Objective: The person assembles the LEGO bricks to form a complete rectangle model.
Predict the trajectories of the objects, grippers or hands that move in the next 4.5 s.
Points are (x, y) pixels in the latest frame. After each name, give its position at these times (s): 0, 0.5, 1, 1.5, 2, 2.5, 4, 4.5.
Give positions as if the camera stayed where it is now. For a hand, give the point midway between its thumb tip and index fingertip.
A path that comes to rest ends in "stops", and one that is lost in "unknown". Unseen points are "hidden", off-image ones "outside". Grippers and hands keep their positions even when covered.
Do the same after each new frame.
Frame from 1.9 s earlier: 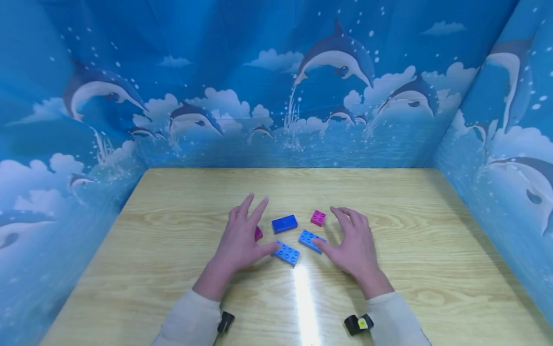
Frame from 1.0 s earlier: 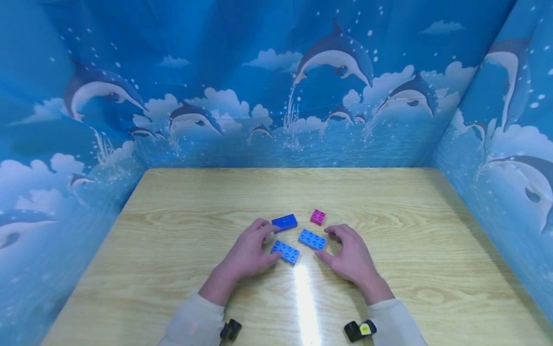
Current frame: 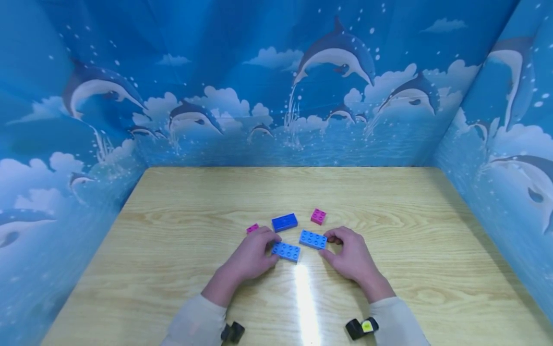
dark blue rectangular LEGO brick: (284, 222) (284, 222) (284, 222) (284, 222) (284, 222) (284, 222) (285, 223) (294, 228)
left hand: (280, 250) (279, 251) (280, 251) (281, 250) (281, 250) (273, 227) (277, 226) (284, 232)

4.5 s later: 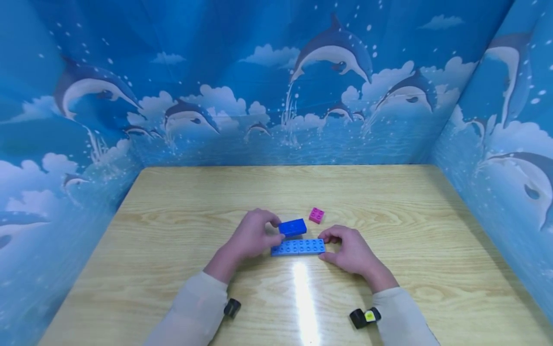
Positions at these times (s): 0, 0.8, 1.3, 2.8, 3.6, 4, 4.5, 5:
dark blue rectangular LEGO brick: (292, 228) (297, 241) stops
left hand: (282, 231) (286, 244) stops
right hand: (319, 249) (318, 249) (311, 246) (304, 247) stops

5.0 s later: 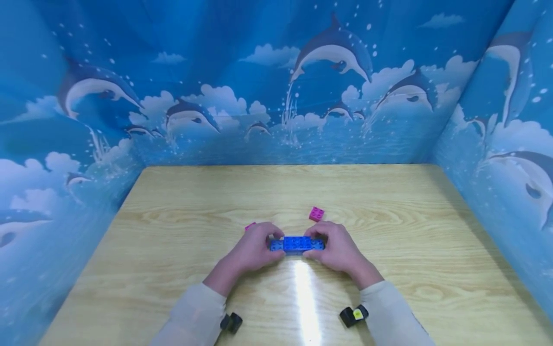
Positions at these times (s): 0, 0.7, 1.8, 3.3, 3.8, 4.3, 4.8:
pink square LEGO brick: (316, 214) (316, 214) (316, 214) (318, 217) (318, 227) (319, 236) (319, 242)
right hand: (303, 246) (303, 245) (318, 214) (317, 219) (319, 228) (320, 237) (319, 244)

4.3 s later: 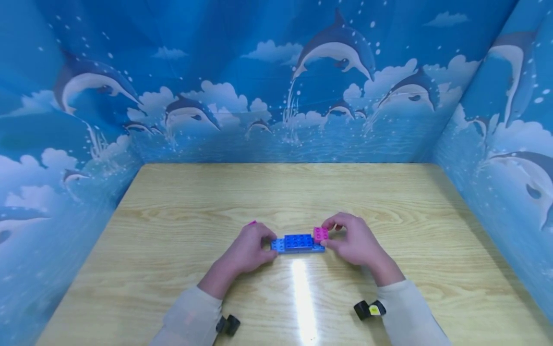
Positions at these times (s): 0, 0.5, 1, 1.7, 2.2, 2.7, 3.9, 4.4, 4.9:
pink square LEGO brick: (253, 222) (253, 222) (253, 222) (253, 222) (253, 222) (253, 222) (263, 231) (271, 238) (274, 242)
left hand: (276, 247) (276, 247) (276, 248) (277, 248) (271, 241) (252, 230) (262, 234) (268, 240) (272, 245)
right hand: (321, 236) (320, 243) (317, 245) stops

